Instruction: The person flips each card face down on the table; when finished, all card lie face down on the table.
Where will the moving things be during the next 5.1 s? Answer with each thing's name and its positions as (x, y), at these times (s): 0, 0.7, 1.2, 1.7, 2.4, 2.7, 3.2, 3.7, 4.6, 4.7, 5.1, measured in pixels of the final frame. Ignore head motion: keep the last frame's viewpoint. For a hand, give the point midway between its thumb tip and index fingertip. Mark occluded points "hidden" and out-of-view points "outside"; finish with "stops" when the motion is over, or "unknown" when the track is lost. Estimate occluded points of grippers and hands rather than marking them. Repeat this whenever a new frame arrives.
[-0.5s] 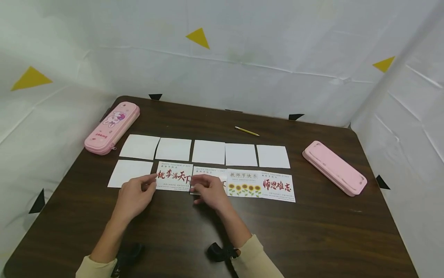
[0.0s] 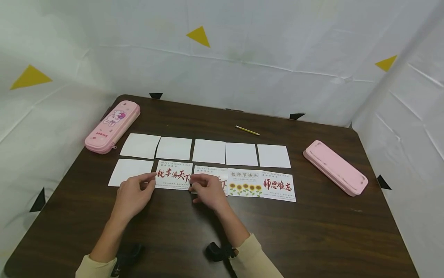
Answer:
left hand: (160, 175) (159, 175) (155, 175) (153, 176) (155, 169) (155, 173) (156, 174) (157, 175) (199, 182) (199, 183) (196, 181)
right hand: (195, 180) (194, 178) (191, 180) (192, 177) (193, 173) (192, 175) (190, 175) (191, 175) (231, 178) stops

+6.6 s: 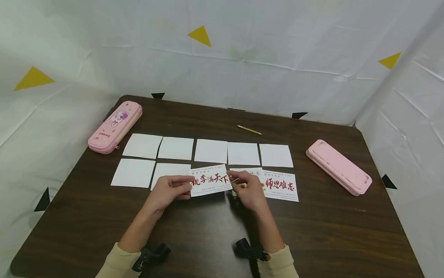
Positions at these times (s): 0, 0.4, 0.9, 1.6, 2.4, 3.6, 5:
white card with sunflowers: (247, 181) (247, 181) (247, 181) (247, 181) (247, 181) (250, 182) (250, 172)
left hand: (197, 181) (196, 178) (195, 174) (196, 175) (201, 176) (235, 186) (231, 170)
right hand: (231, 177) (228, 175) (230, 177) (229, 177) (248, 172) (270, 178) (267, 172)

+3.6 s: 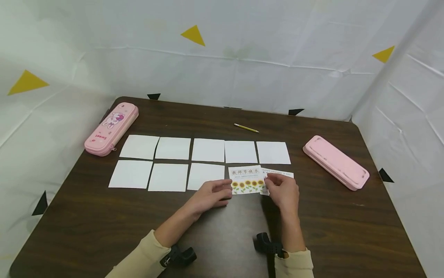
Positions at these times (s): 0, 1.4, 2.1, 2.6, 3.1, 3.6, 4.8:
white card with sunflowers: (247, 180) (247, 170) (244, 178) stops
left hand: (233, 184) (228, 168) (233, 170) (233, 170) (233, 172) (249, 178) (269, 174)
right hand: (267, 175) (264, 170) (263, 177) (263, 177) (264, 176) (288, 175) (299, 182)

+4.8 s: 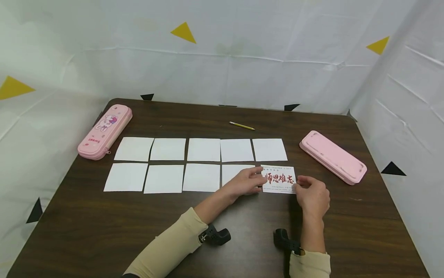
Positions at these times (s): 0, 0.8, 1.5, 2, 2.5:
right hand: (296, 179) (297, 178) (298, 171) (296, 170) (293, 176)

